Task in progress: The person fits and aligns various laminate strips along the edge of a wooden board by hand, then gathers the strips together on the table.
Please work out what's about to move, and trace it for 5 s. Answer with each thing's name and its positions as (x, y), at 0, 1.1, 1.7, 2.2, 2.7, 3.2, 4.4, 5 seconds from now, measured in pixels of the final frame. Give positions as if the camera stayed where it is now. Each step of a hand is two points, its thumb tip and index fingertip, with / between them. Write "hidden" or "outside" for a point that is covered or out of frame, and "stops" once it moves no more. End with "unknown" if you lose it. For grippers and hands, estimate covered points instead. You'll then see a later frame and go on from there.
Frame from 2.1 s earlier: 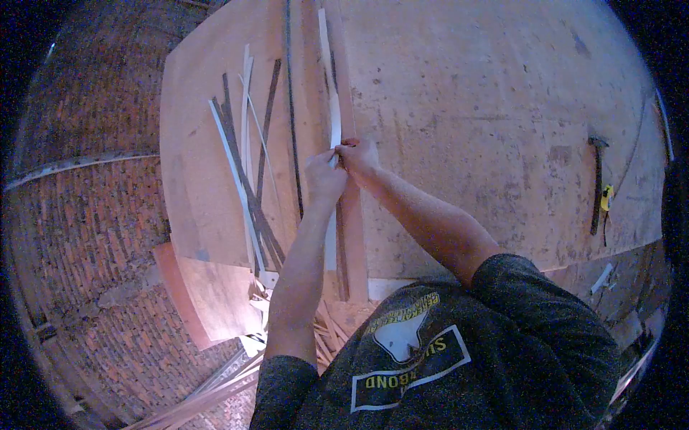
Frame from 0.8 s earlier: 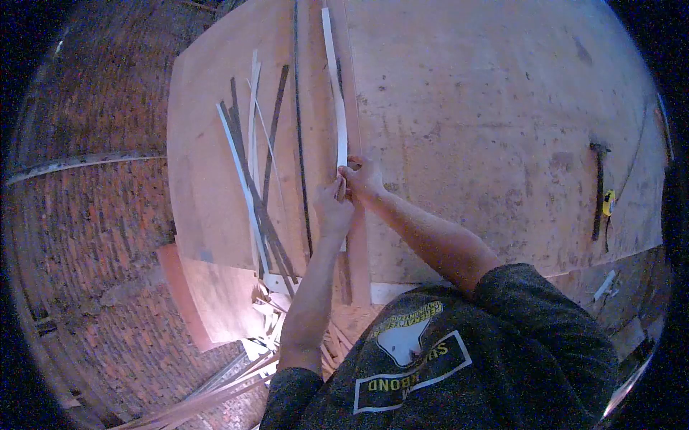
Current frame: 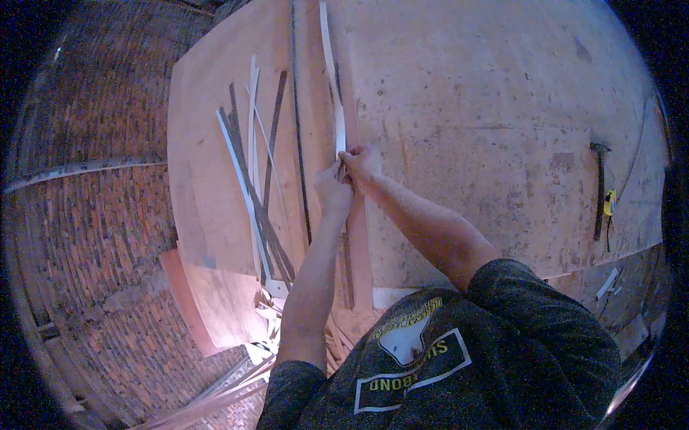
laminate strip, white on one side and dark on the other: (340, 125) (339, 113) (324, 117) (319, 184) (357, 267) (360, 264) (347, 251) (345, 244)
left hand: (344, 174)/(340, 160) (339, 168)/(330, 177) (346, 179)/(340, 180) (299, 247)/(258, 235) (333, 304)/(331, 294) (365, 294)/(371, 291) (348, 324)/(345, 312) (345, 315)/(342, 302)
right hand: (342, 156)/(347, 157) (345, 148)/(348, 143) (336, 147)/(333, 142) (369, 199)/(361, 195) (416, 217)/(409, 204) (369, 272)/(368, 260) (352, 247)/(354, 227) (350, 236)/(353, 215)

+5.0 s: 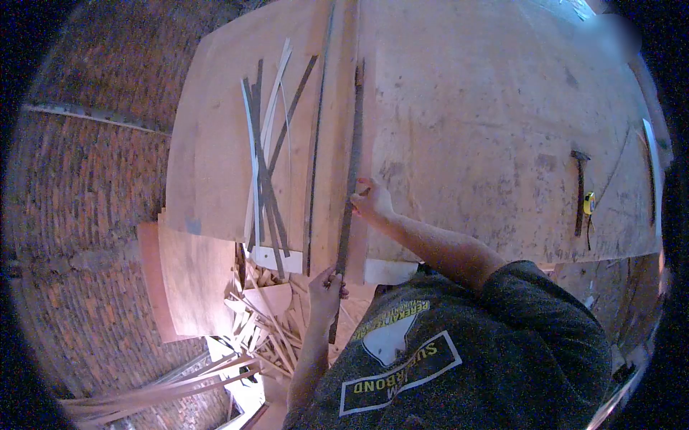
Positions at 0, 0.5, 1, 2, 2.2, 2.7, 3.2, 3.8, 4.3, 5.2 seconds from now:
laminate strip, white on one side and dark on the other: (350, 204) (349, 198) (350, 188) (352, 175) (353, 171) (353, 161) (355, 152) (355, 138) (357, 129) (353, 124)
left hand: (340, 276)/(337, 265) (339, 261)/(337, 250) (341, 247)/(337, 237) (345, 229)/(338, 222) (345, 226)/(338, 219) (346, 215)/(338, 206) (349, 201)/(345, 195) (351, 182)/(344, 176) (353, 170)/(347, 165) (349, 169)/(340, 156)
right hand: (355, 199)/(359, 182) (356, 185)/(358, 171) (356, 173)/(359, 165) (345, 185)/(356, 173) (345, 185)/(355, 171) (347, 174)/(358, 163) (346, 161)/(356, 151) (349, 148)/(354, 143) (352, 138)/(356, 135) (350, 123)/(354, 117)

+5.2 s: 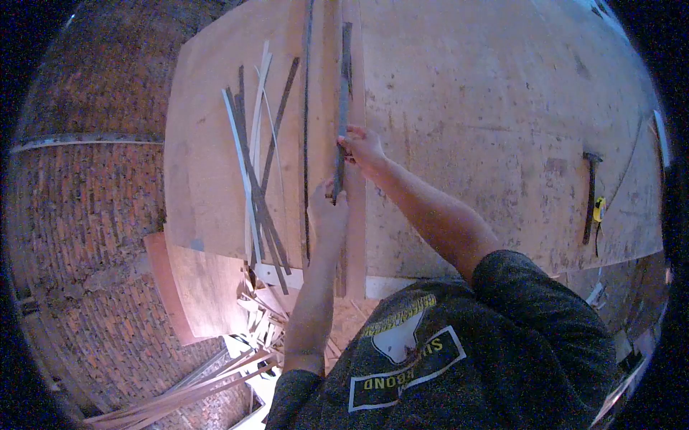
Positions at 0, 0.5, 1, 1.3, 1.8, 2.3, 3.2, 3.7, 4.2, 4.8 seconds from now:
laminate strip, white on one side and dark on the other: (342, 140) (310, 164) (245, 228) (249, 220) (235, 210) (234, 205) (232, 220) (233, 221) (225, 223) (211, 221)
left hand: (341, 193)/(330, 179) (336, 230)/(316, 214) (272, 267)/(262, 264) (261, 251)/(254, 251) (255, 252)/(247, 251) (256, 257)/(248, 258) (243, 250)/(238, 251) (252, 253)/(242, 249) (239, 254)/(234, 250) (222, 246)/(223, 245)
right hand: (339, 138)/(344, 129) (311, 172)/(313, 158) (358, 241)/(356, 229) (451, 265)/(451, 256) (523, 292)/(523, 294) (529, 277)/(529, 278) (337, 297)/(347, 297) (261, 256)/(263, 241) (264, 244)/(262, 224) (265, 236)/(266, 220)

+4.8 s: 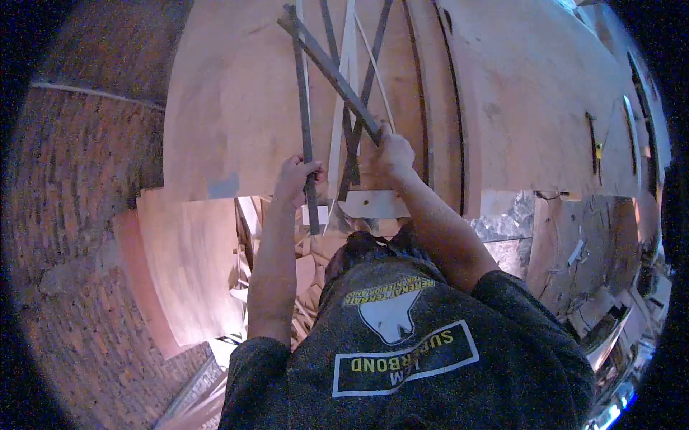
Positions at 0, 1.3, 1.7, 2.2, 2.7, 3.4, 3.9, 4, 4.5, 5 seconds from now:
laminate strip, white on one side and dark on the other: (305, 120) (289, 131) (294, 129) (304, 108) (307, 95) (310, 105) (310, 114) (308, 112) hidden hidden
bunch of dark and white laminate strips: (348, 95) (345, 101) (343, 104) (340, 81) (338, 72) (343, 78) (344, 79) (344, 79) (336, 92) (359, 86)
left hand: (320, 159)/(315, 161) (300, 155)/(301, 158) (311, 156)/(313, 157) (331, 141)/(306, 127) (340, 130)/(312, 124) (333, 148)/(315, 146) (323, 153)/(306, 147) (323, 152)/(303, 143) (333, 154)/(328, 150) (384, 170)/(370, 147)
right hand: (380, 150)/(385, 129) (352, 152)/(364, 139) (341, 151)/(360, 132) (380, 125)/(389, 118) (342, 126)/(363, 112) (344, 137)/(359, 130) (342, 132)/(356, 128) (345, 135)/(358, 131) (338, 135)/(343, 139) (354, 134)/(361, 137)

